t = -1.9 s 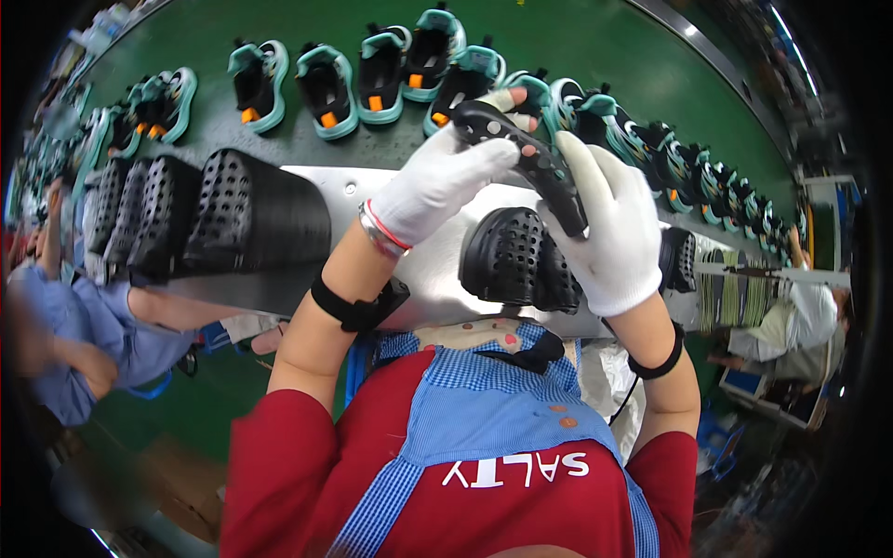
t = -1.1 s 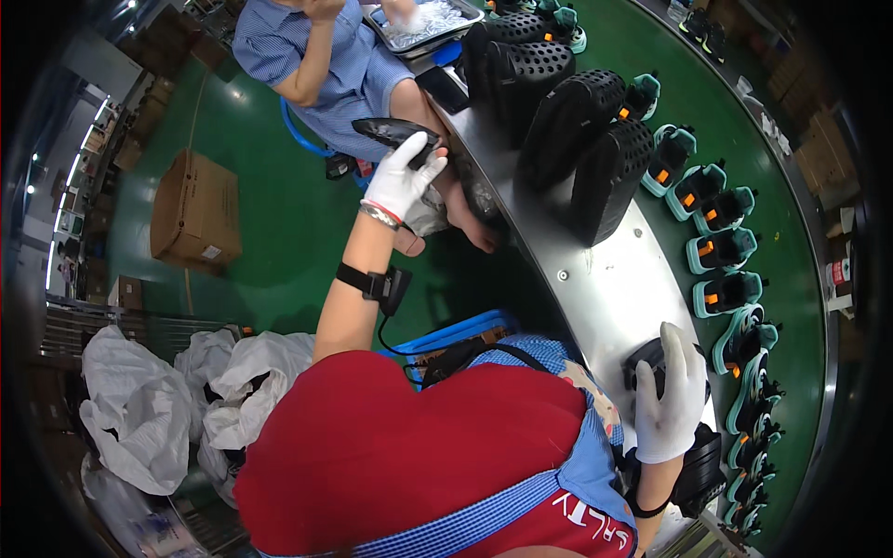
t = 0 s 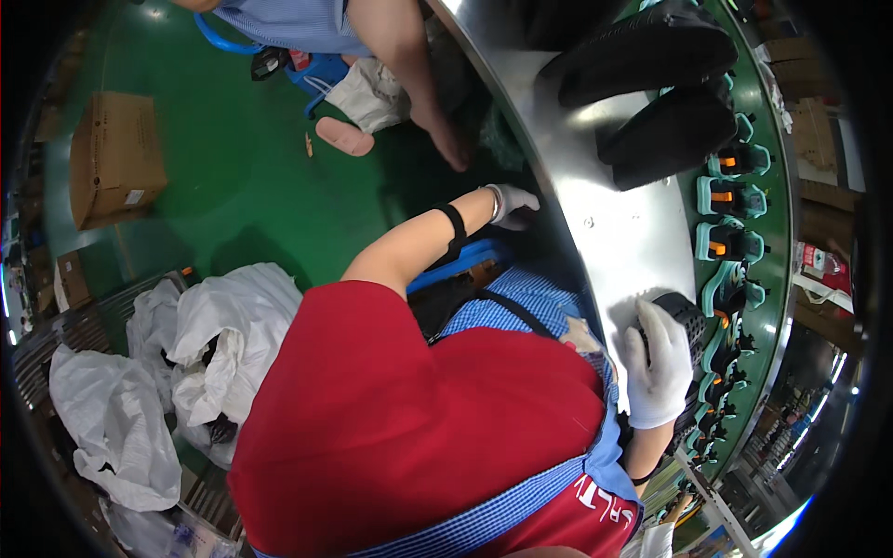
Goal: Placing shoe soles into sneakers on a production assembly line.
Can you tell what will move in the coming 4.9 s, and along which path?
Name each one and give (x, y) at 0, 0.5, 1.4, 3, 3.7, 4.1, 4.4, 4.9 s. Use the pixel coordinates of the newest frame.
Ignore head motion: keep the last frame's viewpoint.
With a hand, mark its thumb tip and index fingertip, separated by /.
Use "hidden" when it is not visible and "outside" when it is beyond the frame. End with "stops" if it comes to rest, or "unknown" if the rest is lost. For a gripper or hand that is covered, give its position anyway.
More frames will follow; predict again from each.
black perforated shoe insert: hidden hidden hidden (706, 378) (411, 182) hidden hidden hidden
black and teal sneaker: (732, 129) (732, 129) (675, 52) (705, 123) stops
black and teal sneaker: (754, 162) (754, 162) (700, 92) (719, 170) stops
black and teal sneaker: hidden hidden (716, 172) (725, 244) stops
black and teal sneaker: hidden hidden (729, 221) (722, 287) stops
left hand: (535, 216)/(538, 210) (481, 215)/(499, 206) (685, 96)/(675, 91) (704, 369)/(701, 358) (381, 190)/(369, 201) (467, 204)/(470, 200) (499, 158)/(503, 150) (492, 218)/(477, 221)
right hand: (636, 335)/(644, 306) (632, 364)/(648, 340) (709, 205)/(719, 184) (682, 398)/(693, 400) (687, 395)/(694, 389) (695, 398)/(701, 393) (694, 402)/(700, 397) (681, 401)/(690, 395)

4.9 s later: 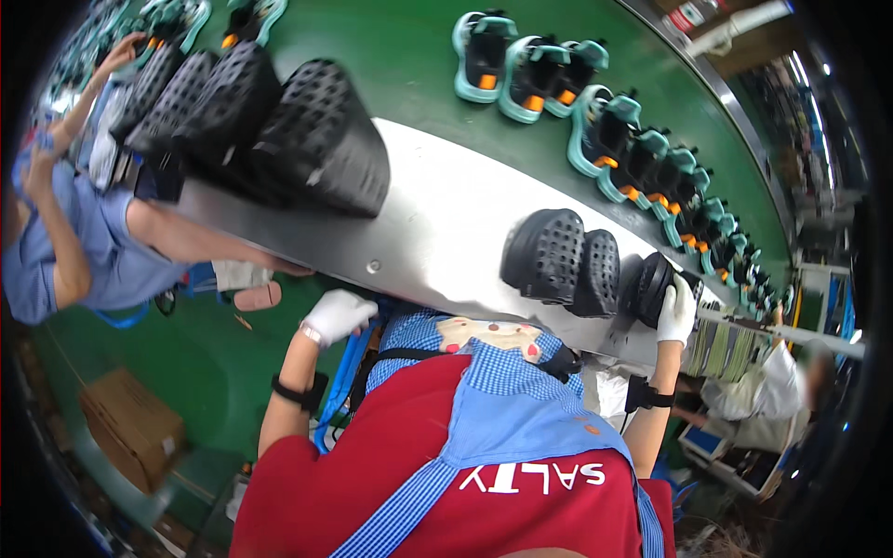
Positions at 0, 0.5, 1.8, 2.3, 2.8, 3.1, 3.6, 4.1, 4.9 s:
black perforated shoe insert: hidden hidden hidden (645, 276) (645, 268) (686, 227) (669, 231) (641, 199) (320, 311)
black and teal sneaker: (483, 56) (451, 48) (493, 82) stops
black and teal sneaker: (532, 77) (495, 76) (531, 75) stops
left hand: (377, 300)/(375, 306) (509, 113)/(512, 72) (635, 186)/(633, 166) (649, 271)/(642, 275) (653, 254)/(640, 257) (682, 205)/(671, 212) (636, 205)/(646, 206) (612, 181)/(628, 164) (296, 299)/(310, 294)
right hand: (673, 288)/(679, 276) (665, 244)/(672, 219) (667, 255)/(677, 239) (646, 288)/(667, 274) (648, 284)/(667, 270) (690, 291)/(698, 272) (666, 284)/(717, 243) (643, 259)/(686, 206) (492, 335)/(472, 278)

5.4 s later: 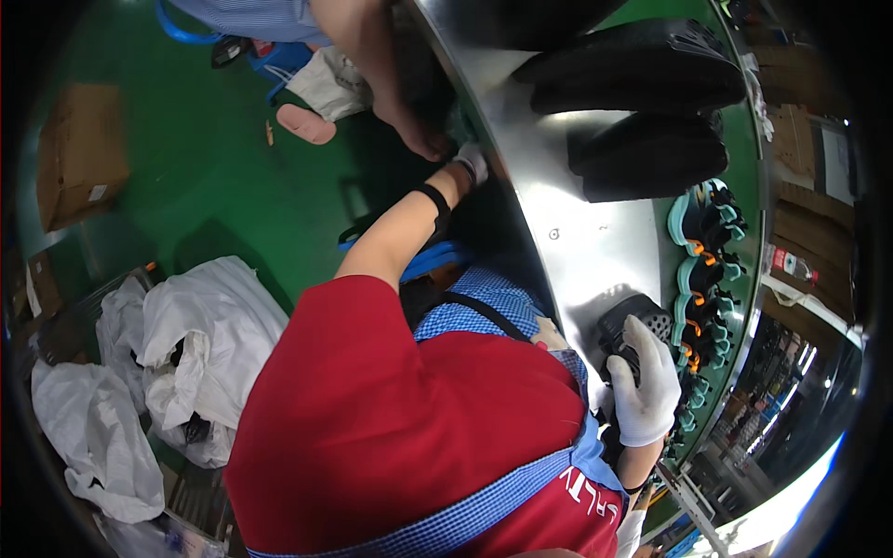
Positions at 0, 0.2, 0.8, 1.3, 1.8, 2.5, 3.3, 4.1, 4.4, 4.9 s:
black perforated shoe insert: hidden hidden (645, 399) (639, 389) (687, 397) (704, 395) (704, 364) (709, 331) (718, 319) (733, 234)
black and teal sneaker: (670, 174) (670, 174) (670, 174) (670, 174) (670, 174) (670, 174) (670, 174) (683, 114) (691, 132) (697, 153)
black and teal sneaker: (683, 192) (683, 192) (683, 192) (683, 192) (683, 192) (683, 192) (683, 192) (695, 150) (711, 174) (742, 191)
left hand: (473, 144)/(480, 141) (495, 177)/(499, 179) (672, 354)/(655, 355) (641, 391)/(634, 387) (698, 382)/(688, 379) (698, 377)/(703, 371) (729, 338)/(719, 347) (707, 206)/(693, 169) (704, 214)/(691, 185) (683, 190)/(692, 175)
right hand: (618, 369)/(638, 327) (618, 385)/(641, 353) (638, 418)/(651, 417) (627, 398)/(645, 404) (658, 419)/(667, 421) (683, 408)/(714, 419) (687, 374)/(696, 374) (699, 348)/(695, 357) (709, 334)/(702, 340) (734, 245)/(721, 257)

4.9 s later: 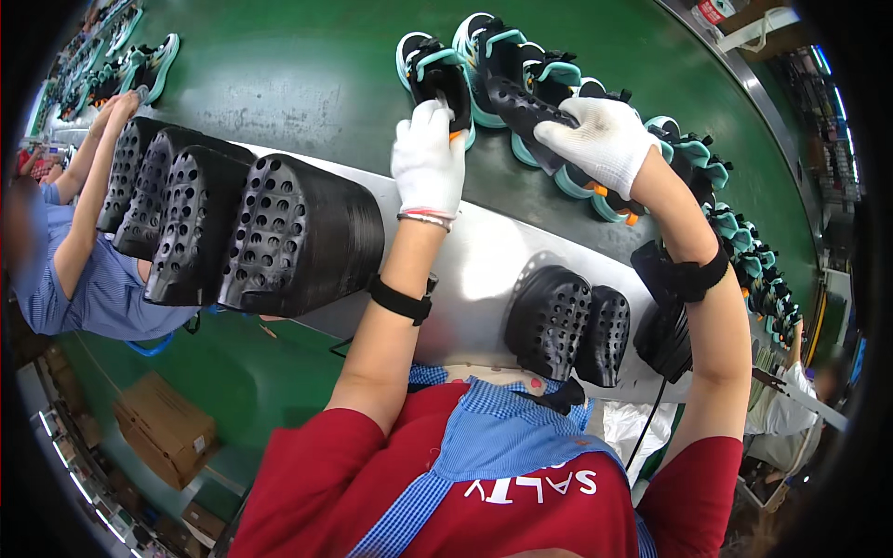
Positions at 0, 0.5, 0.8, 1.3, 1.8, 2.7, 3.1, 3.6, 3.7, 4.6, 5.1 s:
black perforated shoe insert: (527, 119) (556, 122) (526, 102) (458, 72) (446, 68) hidden hidden hidden hidden hidden hidden
black and teal sneaker: (435, 86) (394, 53) (358, 63) stops
black and teal sneaker: (488, 63) (488, 63) (466, 53) (443, 75) (433, 74) (426, 59) (508, 77) (510, 45) (506, 42) (434, 75) (475, 94)
black and teal sneaker: (621, 153) (621, 153) (621, 153) (621, 153) (621, 153) (621, 153) (625, 167) (602, 149) stops
black and teal sneaker: hidden hidden hidden hidden hidden (624, 132) (674, 166) (647, 181) (646, 180) (675, 183) (675, 183)
left hand: (465, 134)/(451, 114) (401, 83)/(393, 68) (495, 104)/(486, 90) (487, 131)/(473, 124) (480, 132)/(460, 133) (462, 89)/(425, 88) (537, 114)/(511, 117) (516, 43)/(502, 41) (510, 36)/(495, 40) (419, 68)/(400, 40) (481, 109)/(472, 63)
right hand: (540, 127)/(564, 141) (569, 130)/(584, 147) (543, 103)/(563, 127) (472, 78)/(483, 78) (450, 99)/(467, 94) (574, 197)/(587, 173) (632, 221)/(643, 199) (657, 236)/(659, 212) (657, 235)/(658, 211) (706, 372)/(708, 366) (692, 369)/(702, 358)

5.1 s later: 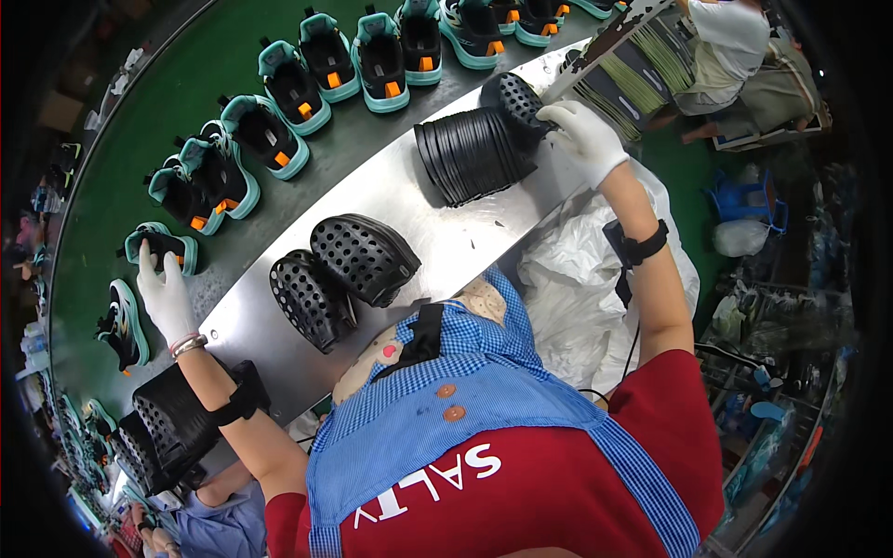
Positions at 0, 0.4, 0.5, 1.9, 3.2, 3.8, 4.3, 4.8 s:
black perforated shoe insert: (516, 106) (445, 83) (354, 135) hidden hidden hidden hidden hidden
black perforated shoe insert: (427, 165) hidden hidden hidden hidden (428, 159) (359, 126) (213, 233)
black and teal sneaker: (160, 248) (120, 312) stops
black and teal sneaker: (184, 198) (184, 198) (184, 198) (164, 222) (144, 278) stops
black and teal sneaker: (220, 170) (220, 170) (220, 170) (220, 170) (176, 197) hidden hidden (128, 270)
black and teal sneaker: (265, 135) (265, 135) (265, 135) hidden (214, 178) hidden hidden (170, 222)
left hand: (166, 253)/(144, 240) (185, 221)/(179, 187) (186, 204)/(216, 167) (211, 224)/(205, 226) (224, 221)/(205, 198) (428, 150)/(426, 163) (316, 139)/(335, 144) (193, 253)/(195, 175)
right hand: (555, 135)/(546, 115) (513, 125)/(496, 92) (442, 157)/(409, 128) (176, 224)/(184, 208) (420, 234)/(395, 201) (451, 180)/(440, 160) (408, 183)/(411, 111) (269, 251)/(207, 194)

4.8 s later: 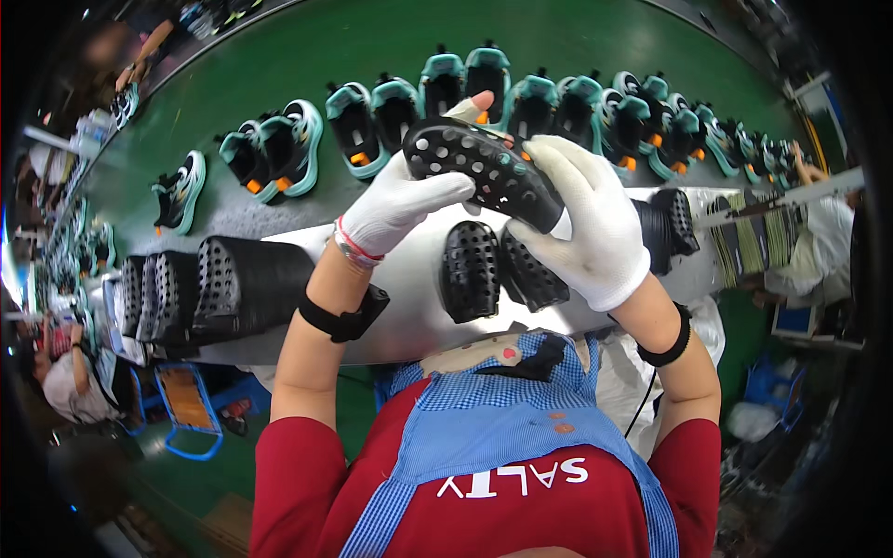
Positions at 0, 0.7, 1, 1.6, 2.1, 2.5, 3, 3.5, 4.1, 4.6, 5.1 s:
black perforated shoe insert: (484, 170) (357, 155) (346, 126) hidden hidden hidden hidden hidden hidden hidden hidden
black perforated shoe insert: (677, 220) (677, 220) (677, 220) (677, 220) (677, 220) (677, 220) (677, 220) (677, 220) (680, 223) (527, 180) (396, 154)
black and teal sneaker: (357, 130) (331, 120) (339, 124) (336, 128) (331, 130) (327, 136) (380, 125) (394, 129) (374, 130) (286, 150) (286, 150)
black and teal sneaker: (398, 112) (398, 112) (398, 112) (398, 112) (398, 112) (398, 112) (471, 118) stops
black and teal sneaker: (442, 86) (442, 86) (442, 86) (442, 86) (442, 86) (426, 107) (513, 105) stops
left hand: (472, 172)/(485, 113) (332, 148)/(346, 144) (367, 164)/(364, 151) (371, 169)/(366, 172) (362, 167)/(353, 169) (349, 164)/(343, 161) (405, 158)/(391, 151) (417, 160)/(406, 159) (408, 162)/(391, 134) (510, 151)/(531, 145) (382, 148)/(398, 137)
right hand: (528, 221)/(536, 145) (379, 174)/(420, 165) (356, 131)/(400, 130) (353, 141)/(357, 136) (337, 134)/(341, 129) (418, 153)/(431, 131) (498, 159)/(500, 139) (662, 156)/(658, 148) (695, 258)/(696, 239) (595, 210)/(585, 175) (412, 170)/(440, 155)

